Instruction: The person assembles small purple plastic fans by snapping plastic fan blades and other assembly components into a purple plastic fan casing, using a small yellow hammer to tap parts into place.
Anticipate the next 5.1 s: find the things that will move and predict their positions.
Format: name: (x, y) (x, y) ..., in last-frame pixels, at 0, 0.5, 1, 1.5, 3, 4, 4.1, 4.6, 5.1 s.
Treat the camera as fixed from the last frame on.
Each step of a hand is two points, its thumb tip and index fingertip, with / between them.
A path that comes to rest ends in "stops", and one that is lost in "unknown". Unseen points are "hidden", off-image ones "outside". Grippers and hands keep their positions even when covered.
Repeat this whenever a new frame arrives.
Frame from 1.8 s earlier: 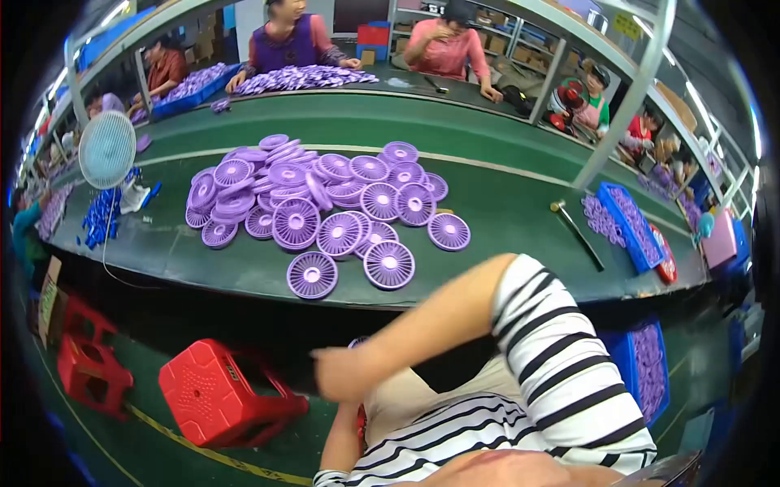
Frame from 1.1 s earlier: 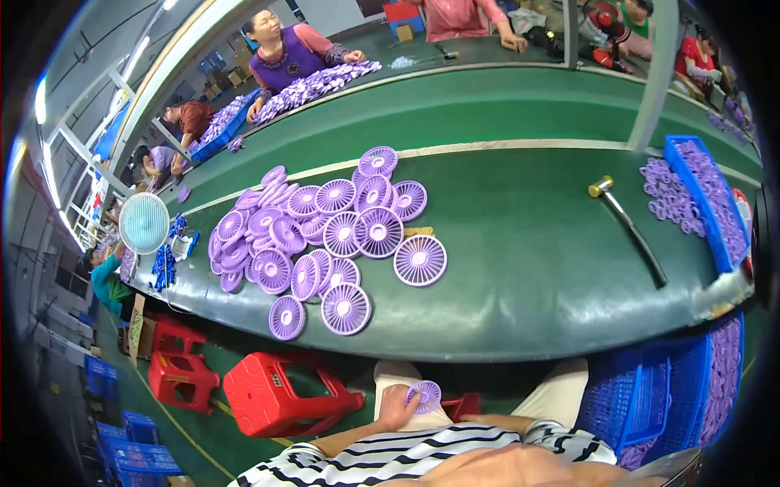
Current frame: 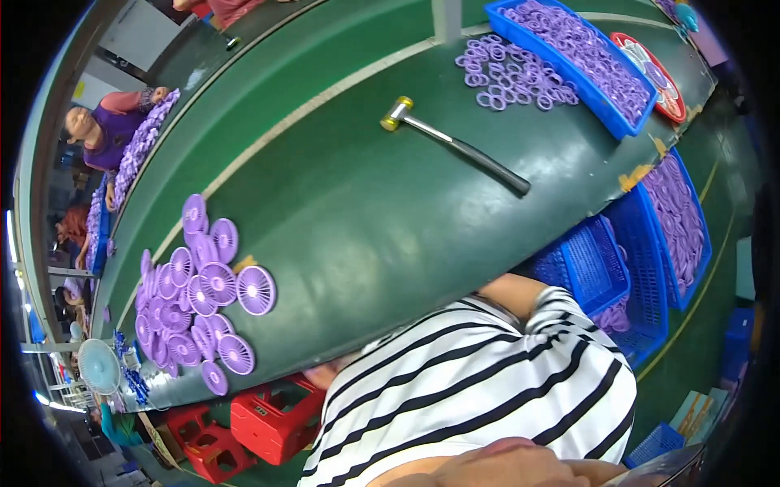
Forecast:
round purple fan grille: hidden (268, 335) (374, 240) (351, 241) (384, 235) (374, 242) stops
round purple fan grille: (255, 290) (255, 290) (255, 290) (255, 290) (255, 290) (308, 258) (310, 257) (321, 249) (325, 266)
small purple plastic ring: hidden hidden hidden hidden hidden (399, 205) (388, 217) (342, 241) (349, 249)
left hand: (314, 363)/(299, 358) (275, 349)/(259, 342) (397, 252)/(367, 217) (351, 229)/(343, 241) (409, 264)/(403, 228) (295, 253)/(300, 264) (292, 249)/(304, 257) (338, 251)/(327, 242) (333, 261)/(333, 232)
right hand: (434, 287)/(434, 284) (511, 156)/(510, 142) (445, 172)/(452, 171) (435, 194)/(438, 187) (515, 100)/(528, 101) (405, 219)/(402, 216) (395, 231)/(391, 229) (354, 249)/(351, 246) (358, 256)/(344, 234)

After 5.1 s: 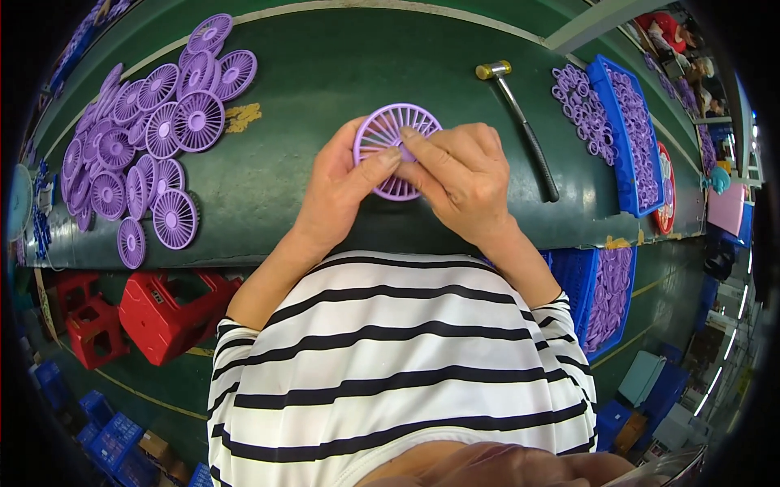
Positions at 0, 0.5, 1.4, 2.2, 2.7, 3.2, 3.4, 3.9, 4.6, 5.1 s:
round purple fan grille: (399, 151) (380, 141) (371, 144) stops
round purple fan grille: (174, 219) (174, 219) (176, 212) (336, 133) (375, 136) (380, 153) (400, 196) (401, 193) (345, 133) (310, 130)
small purple plastic ring: hidden hidden (556, 115) (455, 121) (383, 131) hidden hidden hidden hidden hidden
left hand: (388, 151)/(395, 122) (389, 156)/(381, 124) (192, 207)/(153, 214) (296, 115)/(308, 124) (362, 133)/(358, 130) (365, 137)/(373, 123) (388, 188)/(400, 149) (397, 183)/(401, 148) (361, 156)/(343, 113) (299, 147)/(287, 113)
right hand: (407, 161)/(416, 131) (495, 93)/(506, 78) (558, 103)/(563, 117) (452, 141)/(461, 130) (387, 142)/(397, 142) (383, 167)/(390, 138) (400, 230)/(390, 184) (407, 217)/(393, 182) (480, 90)/(483, 63) (547, 84)/(550, 90)

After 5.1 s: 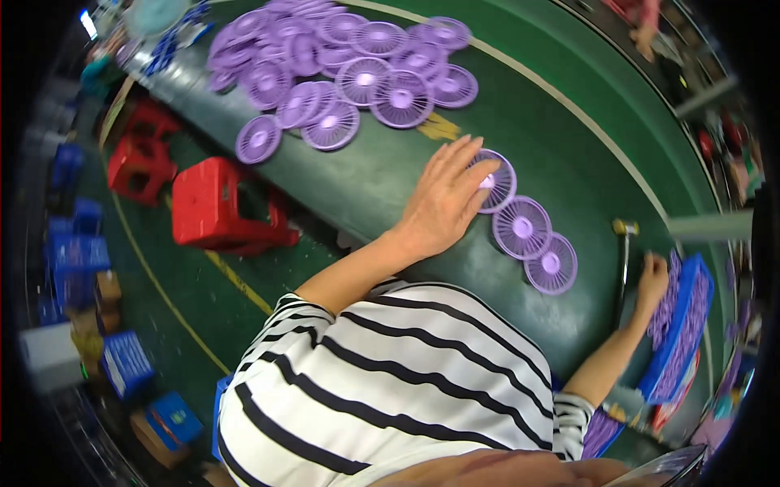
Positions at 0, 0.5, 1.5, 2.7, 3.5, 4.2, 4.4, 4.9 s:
round purple fan grille: (258, 139) (258, 139) (546, 212) (565, 297) (590, 308) stops
round purple fan grille: (401, 99) (401, 99) (401, 99) (401, 99) (403, 99) (548, 201) (567, 234) (560, 242)
small purple plastic ring: hidden hidden hidden hidden hidden (601, 251) (571, 245) hidden
left hand: (473, 188)/(485, 158) (260, 151)/(242, 133) (520, 184)/(529, 199) (549, 302)/(570, 273) (474, 141)/(462, 84) (534, 181)/(536, 181) (554, 203)/(558, 208) (555, 218)/(560, 213)
right hand: (649, 253)/(648, 258) (648, 258)/(650, 268) (546, 251)/(559, 249) (629, 268)/(641, 257) (644, 282)/(645, 292) (587, 263)/(600, 263) (558, 254)/(572, 258) (557, 246)/(575, 242)

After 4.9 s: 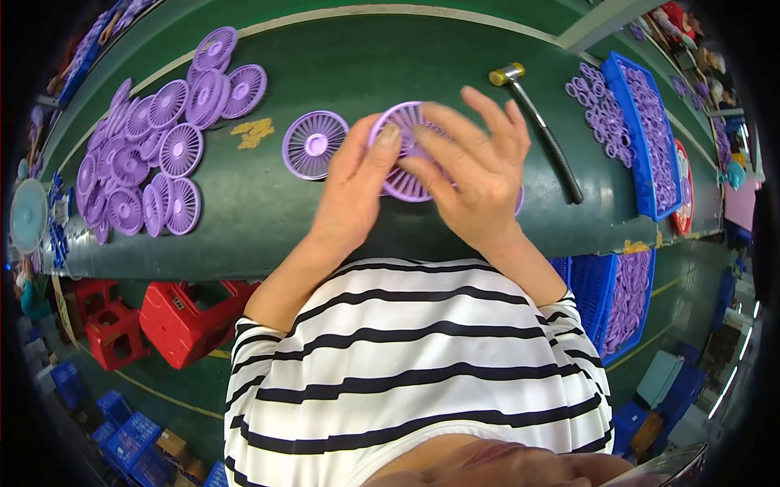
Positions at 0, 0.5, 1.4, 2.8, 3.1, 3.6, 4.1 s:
round purple fan grille: (412, 151) (339, 148) (257, 167) stops
round purple fan grille: (206, 97) (206, 97) (205, 93) (414, 130) (416, 135) (427, 164) (451, 226)
small purple plastic ring: hidden hidden (553, 98) (423, 133) (426, 136) (449, 169) (463, 223)
left hand: (387, 132)/(401, 120) (350, 157)/(331, 121) (229, 102)/(205, 98) (411, 153)/(393, 133) (404, 151)/(392, 124) (414, 179)/(410, 137) (435, 227)/(421, 198)
right hand: (418, 155)/(433, 137) (517, 85)/(523, 69) (549, 98)/(556, 103) (419, 144)/(431, 148) (422, 147)/(435, 146) (439, 180)/(451, 181) (457, 236)/(470, 239)

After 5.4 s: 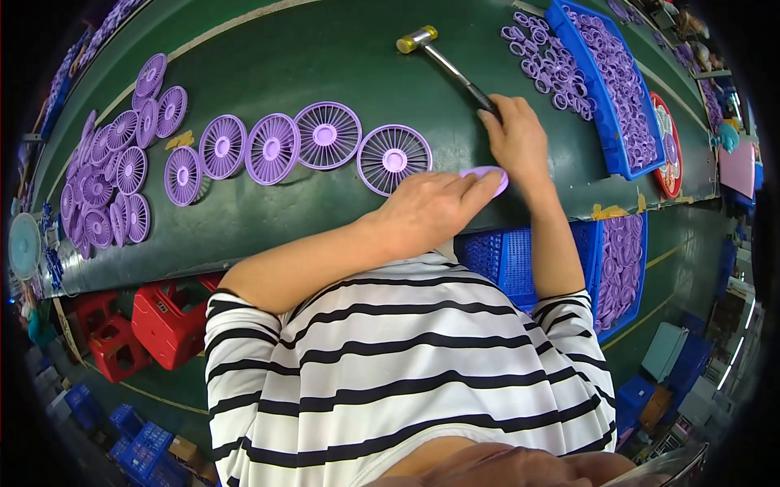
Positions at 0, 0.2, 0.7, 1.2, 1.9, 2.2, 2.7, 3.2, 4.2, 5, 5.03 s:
small yellow-headed hammer: (463, 80) (504, 105) (547, 189) (508, 179) (472, 207) (459, 196) (459, 184) (433, 164) (378, 170) (339, 155) (302, 173)
round purple fan grille: (325, 134) (325, 134) (325, 134) (325, 134) (325, 134) (325, 134) (350, 137) (359, 145) (307, 93) stops
round purple fan grille: (272, 149) (272, 149) (272, 149) (272, 149) (272, 149) (272, 149) (272, 149) (272, 149) (288, 176) (277, 158) (277, 158)
round purple fan grille: (223, 146) (223, 146) (223, 146) (223, 146) (223, 146) (223, 146) (223, 146) (223, 146) (223, 146) (250, 169) (247, 170)
round purple fan grille: (394, 159) (394, 159) (394, 159) (394, 159) (422, 159) (426, 157) (442, 134) stops
round purple fan grille: (483, 181) (483, 154) (486, 149) (483, 153) (491, 135) stops
left hand: (470, 202)/(494, 174) (478, 173)/(504, 157) (490, 176)/(487, 106) (475, 184)/(476, 93) (432, 190)/(429, 93) (434, 192)/(420, 87) (357, 164)/(350, 77) (374, 172)/(353, 75) (330, 196)/(283, 104) (284, 179)/(234, 122) (285, 179)/(235, 121)
right hand: (486, 114)/(493, 101) (526, 144)/(525, 139) (561, 250)/(567, 216) (530, 231)/(531, 201) (500, 260)/(504, 226) (486, 243)/(488, 210) (485, 248)/(486, 213) (455, 224)/(451, 189) (410, 228)/(400, 193) (379, 211)/(365, 177) (366, 210)/(350, 179)

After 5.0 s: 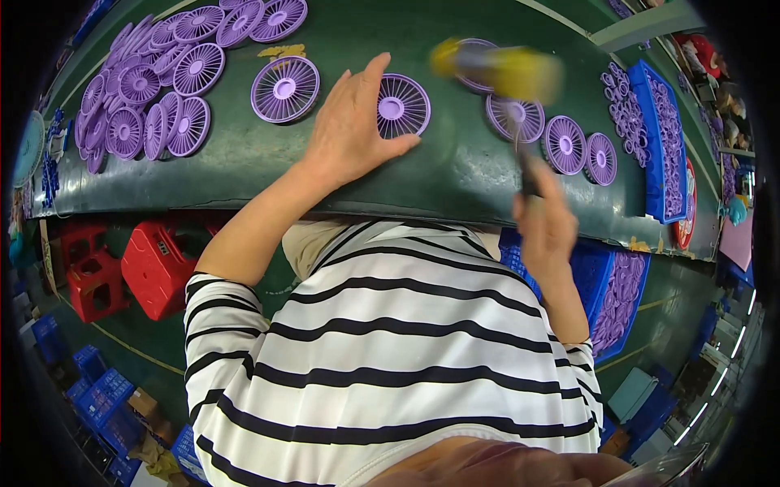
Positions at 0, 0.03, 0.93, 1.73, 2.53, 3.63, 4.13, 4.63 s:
small yellow-headed hammer: (517, 131) (469, 133) (457, 97) (505, 142) (515, 45) (535, 52) stops
round purple fan grille: (394, 108) (392, 108) (410, 86) (421, 71) outside hidden hidden hidden
round purple fan grille: (285, 89) (285, 89) (334, 117) (406, 151) outside outside hidden hidden
round purple fan grille: outside outside outside outside hidden outside (253, 3) (475, 155)
small purple plastic ring: hidden hidden hidden hidden hidden (529, 116) (541, 129) (477, 155)
left hand: (405, 133)/(382, 55) (407, 134)/(384, 55) (352, 142)/(299, 66) (409, 187)/(436, 135) outside outside (259, 14)/(243, 15) (440, 127)/(452, 114)
right hand: (518, 191)/(516, 158) (506, 187)/(502, 155) (483, 170)/(470, 130) (518, 174)/(538, 164) (547, 54)/(555, 59) (526, 125)/(533, 126) (535, 142)/(546, 141) (473, 175)/(485, 171)

